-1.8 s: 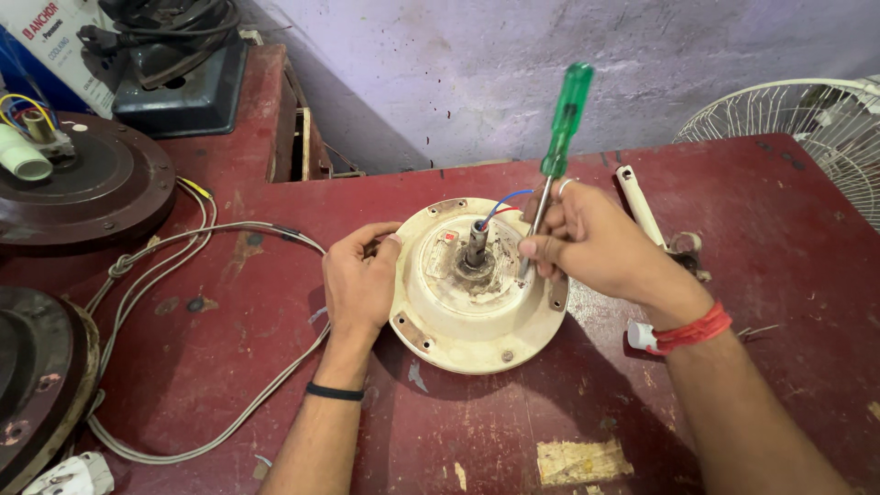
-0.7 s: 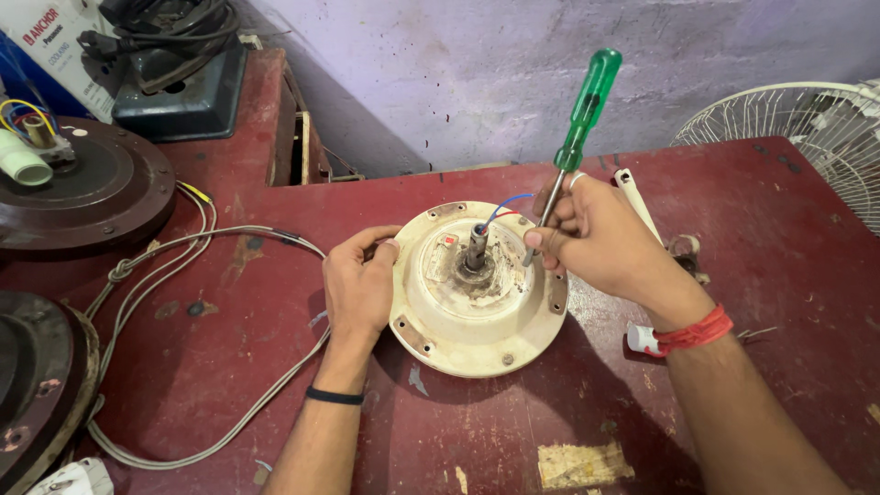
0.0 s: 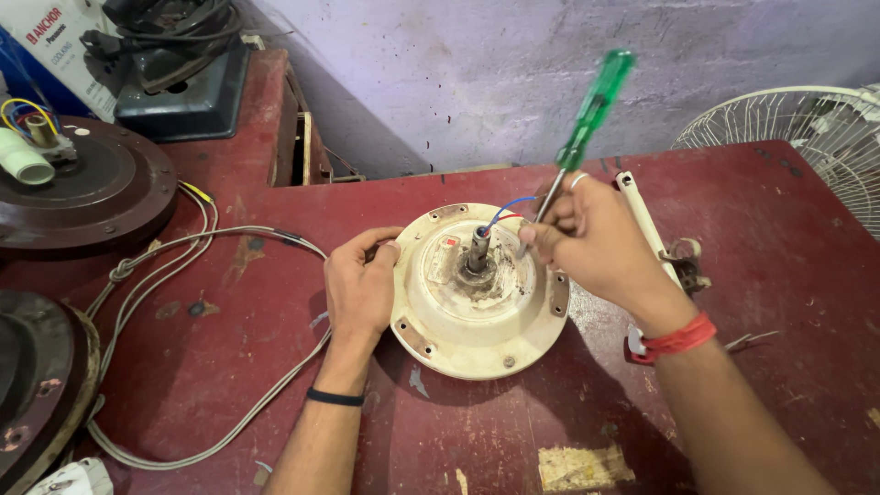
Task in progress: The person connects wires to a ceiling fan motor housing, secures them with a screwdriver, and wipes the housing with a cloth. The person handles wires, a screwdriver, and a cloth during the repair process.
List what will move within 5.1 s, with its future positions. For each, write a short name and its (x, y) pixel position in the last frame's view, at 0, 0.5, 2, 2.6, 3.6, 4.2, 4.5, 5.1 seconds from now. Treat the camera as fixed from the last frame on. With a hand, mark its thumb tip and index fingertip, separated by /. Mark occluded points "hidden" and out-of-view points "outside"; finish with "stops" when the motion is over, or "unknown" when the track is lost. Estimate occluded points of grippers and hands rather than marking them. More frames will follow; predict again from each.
green-handled screwdriver: (569, 159) (568, 160) (563, 165) (548, 177) (558, 178) (542, 176) (564, 160) (572, 159)
right hand: (528, 239)/(534, 220) (517, 234)/(526, 216) (513, 245)/(517, 228) (508, 256)/(513, 238) (507, 256)/(514, 240) (510, 242)/(515, 224) (515, 231)/(518, 212) (521, 236)/(528, 220)

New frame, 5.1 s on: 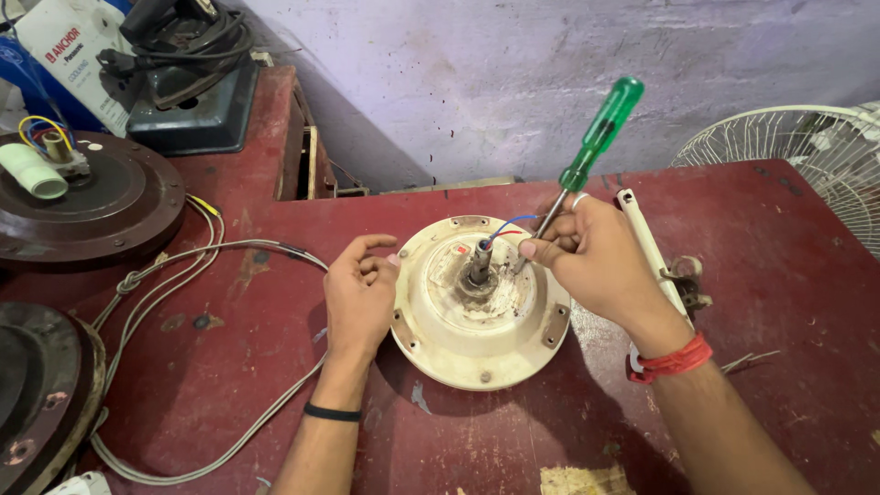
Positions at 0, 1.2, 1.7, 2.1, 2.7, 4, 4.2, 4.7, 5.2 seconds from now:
green-handled screwdriver: (573, 179) (568, 181) (557, 172) (560, 170) (567, 170) (555, 177) (559, 171) (554, 174) (565, 171)
right hand: (523, 252)/(530, 237) (515, 246)/(521, 225) stops

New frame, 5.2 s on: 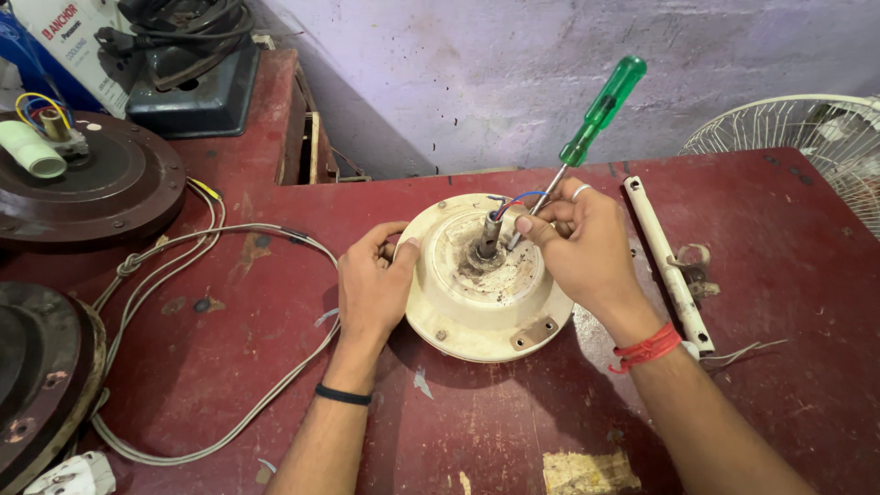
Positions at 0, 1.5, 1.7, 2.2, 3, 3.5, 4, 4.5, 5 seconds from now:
green-handled screwdriver: (573, 154) (591, 182) (621, 207) (609, 289) (595, 338) (586, 329) (598, 317) (601, 322) (610, 333)
right hand: (520, 225)/(525, 213) (525, 240)/(529, 232) (539, 242)/(537, 228) (531, 268)/(528, 254) (529, 269)/(530, 268) (529, 266)/(534, 271) (535, 271)/(536, 269) stops

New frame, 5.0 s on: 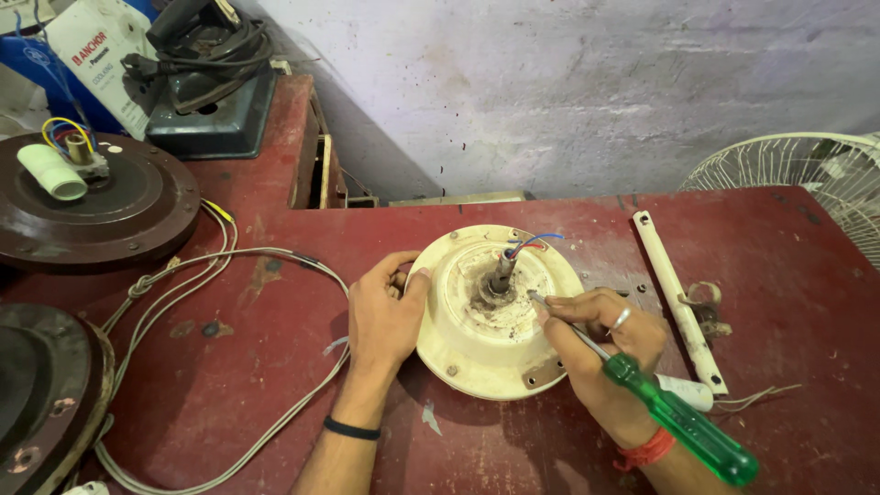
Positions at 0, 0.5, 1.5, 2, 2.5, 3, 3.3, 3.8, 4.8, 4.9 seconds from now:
green-handled screwdriver: (623, 371) (614, 349) (623, 346) (628, 352) (631, 357) (631, 347) (628, 344) (619, 358) (596, 367) (596, 371)
cream ceiling fan motor housing: (495, 309) (497, 307) (496, 309) (493, 310) (494, 310) (493, 311) (494, 310) (496, 309) (494, 285) (493, 288)
left hand: (422, 271)/(420, 258) (422, 271)/(420, 257) (423, 272)/(419, 259) (422, 273)/(418, 260) (422, 274)/(420, 262) (421, 274)/(418, 262) (422, 275)/(419, 263) (422, 273)/(418, 261) (419, 264)/(413, 241) (417, 263)/(412, 243)
right hand: (546, 304)/(549, 297) (543, 303)/(543, 295) (551, 301)/(553, 295) (549, 299)/(551, 293) (549, 302)/(549, 293) (544, 302)/(545, 295) (545, 301)/(547, 295) (545, 306)/(549, 302) (564, 305)/(577, 297) (564, 308)/(576, 302)

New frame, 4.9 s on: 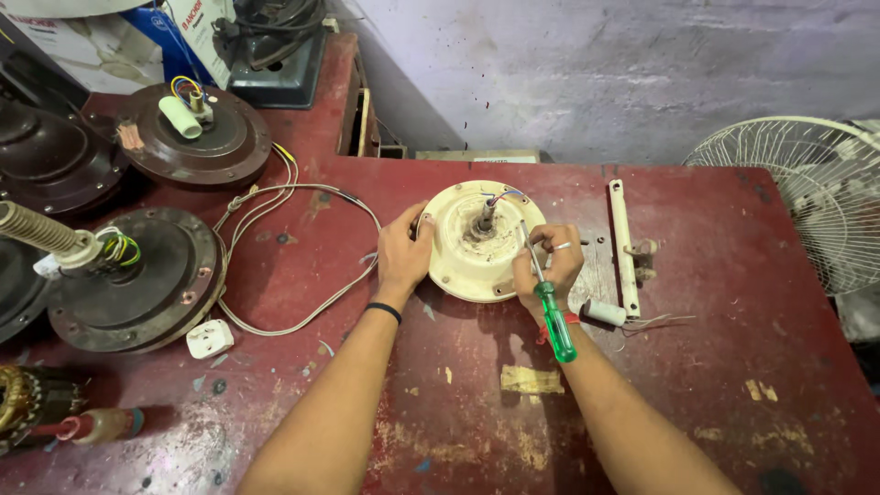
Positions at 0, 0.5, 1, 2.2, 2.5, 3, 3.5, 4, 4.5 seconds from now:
green-handled screwdriver: (545, 290) (558, 290) (571, 267) (566, 252) (562, 253) (575, 255) (570, 250) (578, 258) (567, 250)
right hand: (527, 251)/(534, 246) (528, 252)/(534, 250) (526, 247)/(529, 239) (524, 236)/(524, 233) stops

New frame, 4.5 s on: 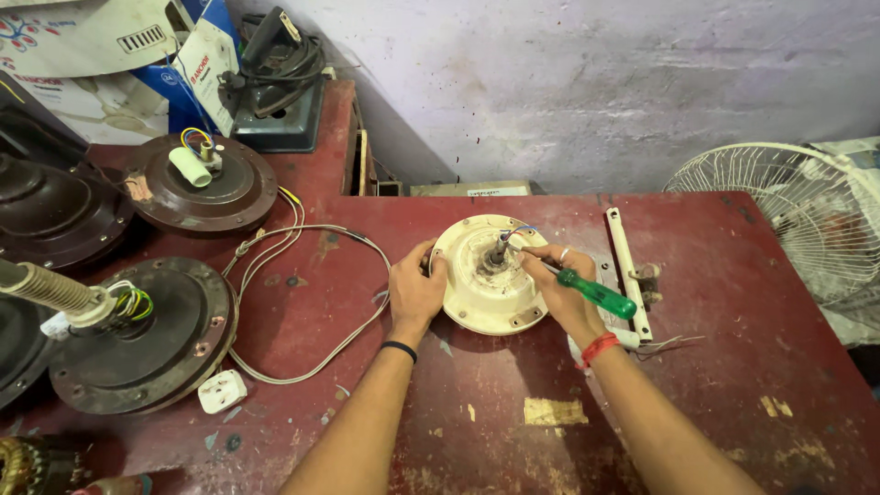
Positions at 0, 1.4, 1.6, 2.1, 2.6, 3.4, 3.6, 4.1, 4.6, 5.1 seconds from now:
green-handled screwdriver: (568, 278) (580, 292) (578, 287) (573, 277) (566, 371) (537, 348) (537, 337) (549, 341) (552, 334) (556, 330)
cream ceiling fan motor housing: (492, 272) (491, 275) (491, 274) (491, 274) (478, 304) stops
left hand: (438, 256)/(434, 241) (437, 254)/(433, 241) (437, 255)/(433, 242) (441, 254)/(433, 237) (421, 263)/(411, 237) (425, 267)/(426, 253) stops
right hand: (527, 261)/(526, 258) (534, 264)/(533, 262) (536, 264)/(533, 263) (530, 251)/(530, 249) (524, 330)/(526, 321) (502, 305)/(509, 305) (503, 304)/(510, 304) (507, 301)/(510, 297) stops

